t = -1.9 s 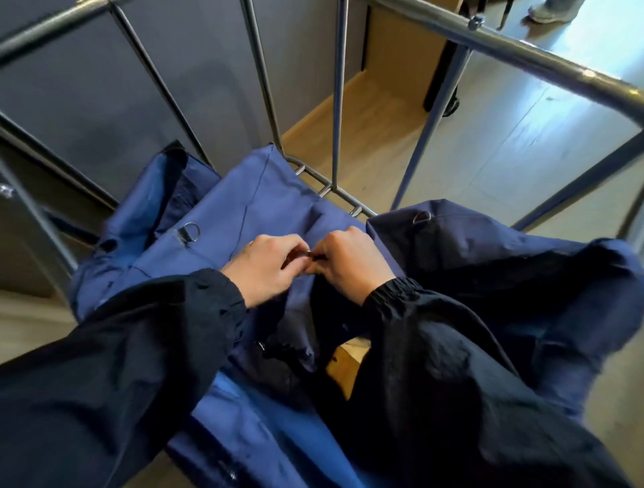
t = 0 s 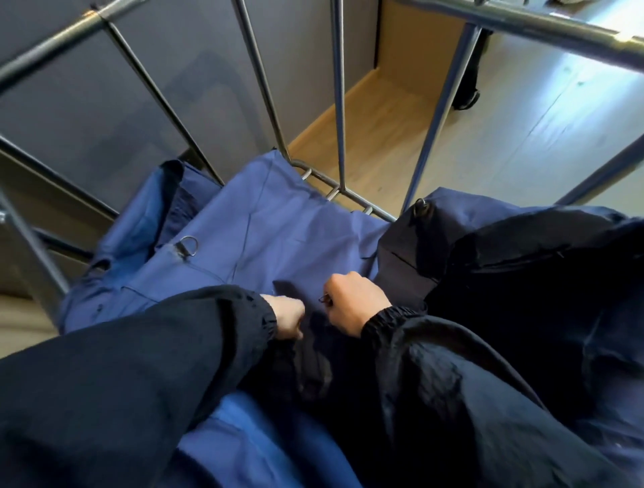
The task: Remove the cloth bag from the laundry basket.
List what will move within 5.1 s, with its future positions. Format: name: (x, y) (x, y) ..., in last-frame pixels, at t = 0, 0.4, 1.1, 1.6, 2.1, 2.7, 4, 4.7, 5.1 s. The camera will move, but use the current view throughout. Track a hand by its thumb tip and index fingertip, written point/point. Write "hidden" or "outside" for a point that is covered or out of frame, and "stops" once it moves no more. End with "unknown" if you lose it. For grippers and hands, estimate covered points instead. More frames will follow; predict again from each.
navy blue cloth bag: (312, 287) (291, 299) (232, 370) (212, 454) outside outside (223, 468) (205, 480) (205, 469)
left hand: (299, 334)/(284, 334) (258, 268)/(243, 283) (138, 346)/(154, 340) (132, 404)/(102, 339) outside (166, 431)/(136, 436) (42, 432)/(71, 430) (83, 393)/(91, 406) (81, 402)/(90, 417)
right hand: (331, 299)/(330, 290) (319, 293)/(317, 282) (185, 320)/(182, 319) (68, 443)/(84, 453) outside outside (58, 444)/(63, 427) (72, 467)/outside (74, 459)/(96, 456)

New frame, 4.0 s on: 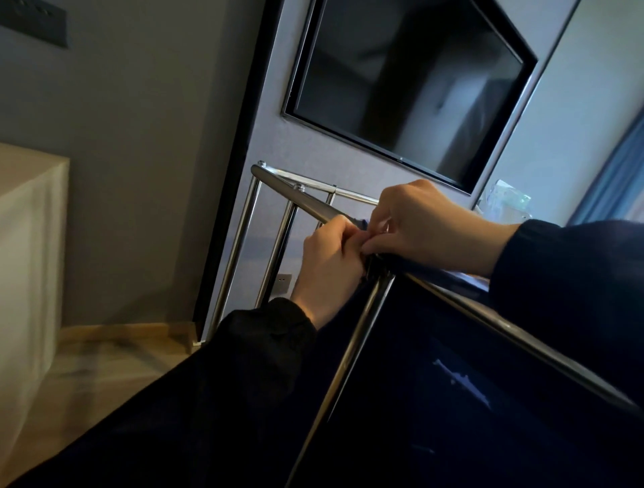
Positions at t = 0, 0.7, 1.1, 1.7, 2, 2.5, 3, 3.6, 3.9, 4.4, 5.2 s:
navy blue cloth bag: (423, 367) (413, 358) (410, 354) (415, 346) stops
left hand: (369, 228)/(364, 246) (366, 242)/(367, 250) (363, 245)/(367, 253) (368, 246)/(374, 252) (368, 241)/(374, 252) (370, 243)/(376, 251) (378, 248)/(378, 253) (374, 244)/(383, 264) (375, 244)/(384, 261) (370, 243)/(381, 259) (377, 245)/(380, 255)
right hand: (358, 244)/(369, 238) (372, 253)/(374, 259) (377, 250)/(387, 260) (383, 253)/(368, 254) (384, 254)/(376, 256) (386, 252)/(378, 255) (390, 251)/(379, 256) (389, 250)/(377, 255) (375, 245)/(381, 257) (369, 242)/(375, 250) (391, 249)/(380, 246)

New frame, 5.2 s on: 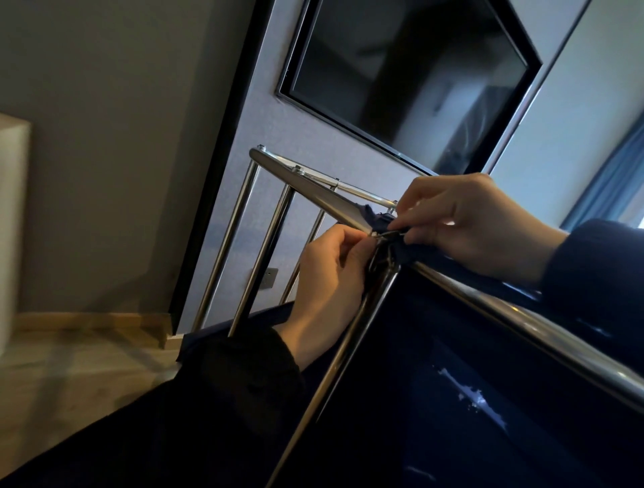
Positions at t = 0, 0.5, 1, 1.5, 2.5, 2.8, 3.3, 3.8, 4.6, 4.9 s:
left hand: (381, 232)/(383, 245) (384, 240)/(386, 252) (394, 232)/(405, 237) (377, 239)/(380, 246) (372, 217)/(380, 225) (367, 223)/(376, 231) (343, 231)/(350, 236) (354, 256)/(366, 246) (365, 258)/(380, 264) (363, 251)/(370, 254)
right hand: (398, 238)/(383, 234) (403, 220)/(397, 228) (415, 195)/(406, 207) (400, 195)/(394, 211) (423, 278)/(426, 279) (431, 253)/(426, 260) (470, 219)/(459, 234) (447, 234)/(437, 235) (456, 225)/(447, 234) (457, 230)/(455, 233)

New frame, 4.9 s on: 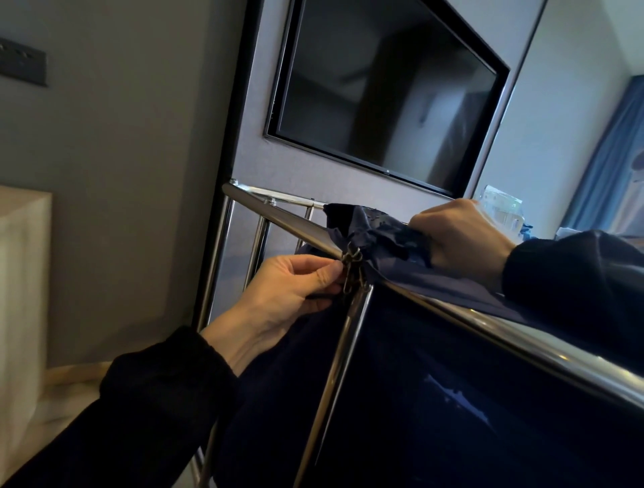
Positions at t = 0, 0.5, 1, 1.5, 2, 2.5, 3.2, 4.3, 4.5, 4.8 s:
navy blue cloth bag: (408, 362) (407, 367) (407, 368) (409, 367) (413, 372) (411, 372) (411, 375) stops
left hand: (343, 272)/(350, 274) (346, 279)/(346, 274) (350, 270)/(357, 269) (339, 268)/(348, 272) (345, 281)/(351, 281) (344, 279)/(354, 277) (354, 270)/(363, 287) (347, 277)/(359, 280) (334, 278)/(356, 275) (336, 281)/(352, 288)

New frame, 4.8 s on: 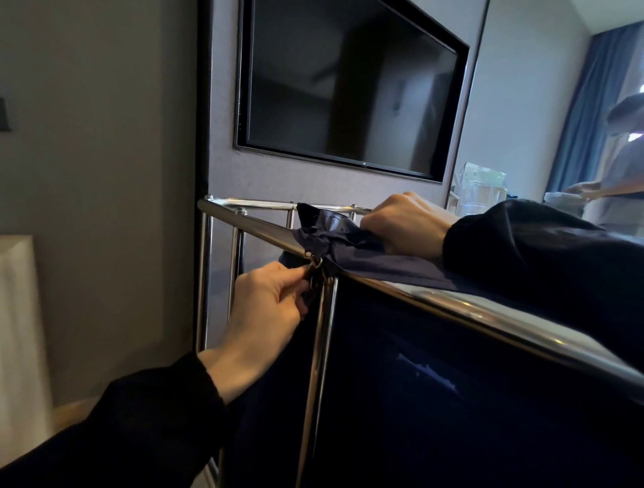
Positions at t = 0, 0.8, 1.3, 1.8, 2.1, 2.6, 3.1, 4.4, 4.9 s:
navy blue cloth bag: (387, 357) (389, 359) (394, 358) (395, 357) (396, 360) (395, 373) (460, 334) (410, 368) (475, 380)
left hand: (302, 278)/(318, 283) (307, 283)/(315, 283) (311, 276)/(313, 258) (312, 272)/(316, 271) (321, 267)/(319, 263) (377, 230)/(378, 244) (400, 244)/(403, 253) (431, 318)/(436, 328) (510, 421)/(468, 387)
right hand: (373, 232)/(374, 234) (364, 229)/(366, 232) (371, 228)/(373, 233) (377, 229)/(377, 234) (375, 232)/(376, 237) (370, 256)/(367, 251) (400, 286)/(380, 289) (522, 476)/(524, 472) (550, 357)/(551, 371)

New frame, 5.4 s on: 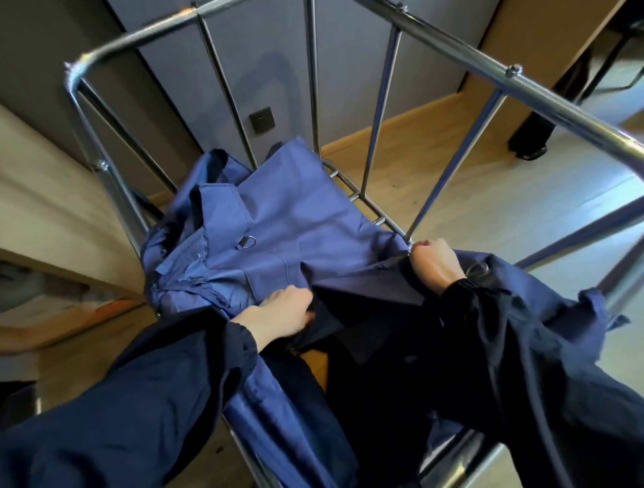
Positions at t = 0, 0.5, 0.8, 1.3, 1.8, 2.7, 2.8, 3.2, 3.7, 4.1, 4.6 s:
navy blue cloth bag: (337, 297) (342, 301) (340, 300) (344, 307) (337, 342) (322, 403) (326, 417) outside outside outside outside
left hand: (312, 316)/(302, 308) (321, 267)/(314, 282) (324, 267)/(324, 278) (310, 324)/(321, 317) (286, 440)/(291, 414) (285, 413)/(294, 369) (288, 414)/(297, 377) (294, 447)/(308, 414) (366, 447)/(361, 450) (345, 424)/(358, 419) outside
right hand: (422, 250)/(414, 256) (375, 289)/(382, 259) (301, 342)/(330, 324) (306, 344)/(329, 374) (335, 360)/(347, 378) outside outside outside outside outside outside

